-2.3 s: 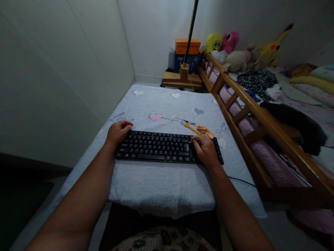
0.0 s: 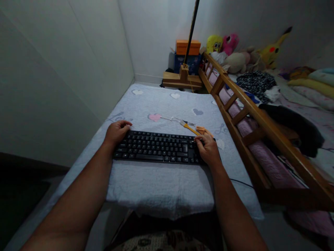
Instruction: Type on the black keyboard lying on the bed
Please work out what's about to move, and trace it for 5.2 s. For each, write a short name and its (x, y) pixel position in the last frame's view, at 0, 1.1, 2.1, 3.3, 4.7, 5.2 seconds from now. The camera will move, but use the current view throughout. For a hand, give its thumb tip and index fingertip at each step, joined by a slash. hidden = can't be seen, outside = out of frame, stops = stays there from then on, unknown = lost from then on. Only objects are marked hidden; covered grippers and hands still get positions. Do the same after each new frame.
cotton swab: (196, 139) (198, 138) (203, 137) (204, 140) (202, 146) (199, 147)
right hand: (197, 140)/(194, 141) (199, 138)/(195, 140) (205, 139)/(202, 140) (205, 141)/(202, 143) (202, 146)/(199, 147) (200, 146)/(197, 148)

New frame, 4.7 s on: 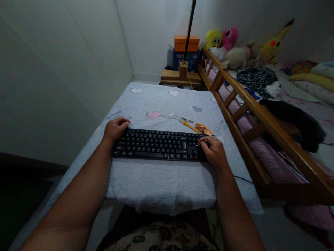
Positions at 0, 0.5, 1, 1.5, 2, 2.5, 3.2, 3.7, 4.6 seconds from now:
cotton swab: (201, 143) (198, 144) (195, 145) (191, 143) (190, 141) (191, 142) (194, 140) (194, 140) (196, 143)
right hand: (201, 142)/(198, 144) (199, 143)/(196, 145) (197, 143)/(193, 145) (193, 143)/(190, 145) (192, 141)/(189, 142) (192, 142)/(189, 143) (196, 140)/(192, 141) (194, 140)/(191, 141) (197, 142)/(193, 144)

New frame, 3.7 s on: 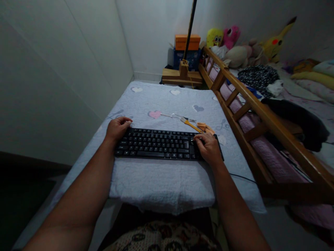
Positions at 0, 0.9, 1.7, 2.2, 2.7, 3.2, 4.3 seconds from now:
cotton swab: (196, 139) (198, 143) (197, 143) (198, 139) (200, 139) (198, 139) (202, 142)
right hand: (196, 139)/(193, 140) (199, 141)/(195, 143) (199, 141)/(196, 144) (199, 139)/(195, 141) (202, 139)/(198, 140) (199, 139)/(196, 140) (203, 141)/(201, 143)

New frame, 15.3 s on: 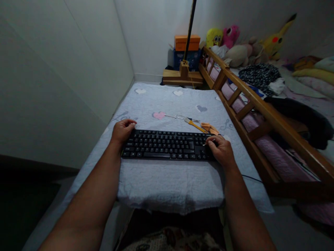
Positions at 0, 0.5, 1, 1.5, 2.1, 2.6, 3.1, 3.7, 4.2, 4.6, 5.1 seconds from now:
cotton swab: (206, 143) (209, 143) (211, 143) (209, 140) (209, 138) (209, 135) (208, 132) (206, 132) (205, 133) (205, 135) (205, 136)
right hand: (209, 141)/(206, 143) (211, 142)/(208, 144) (212, 141)/(210, 143) (212, 140)/(209, 140) (211, 138)/(207, 138) (210, 136)/(207, 137) (209, 133)/(206, 135) (208, 132)/(205, 136) (206, 134)/(203, 136) stops

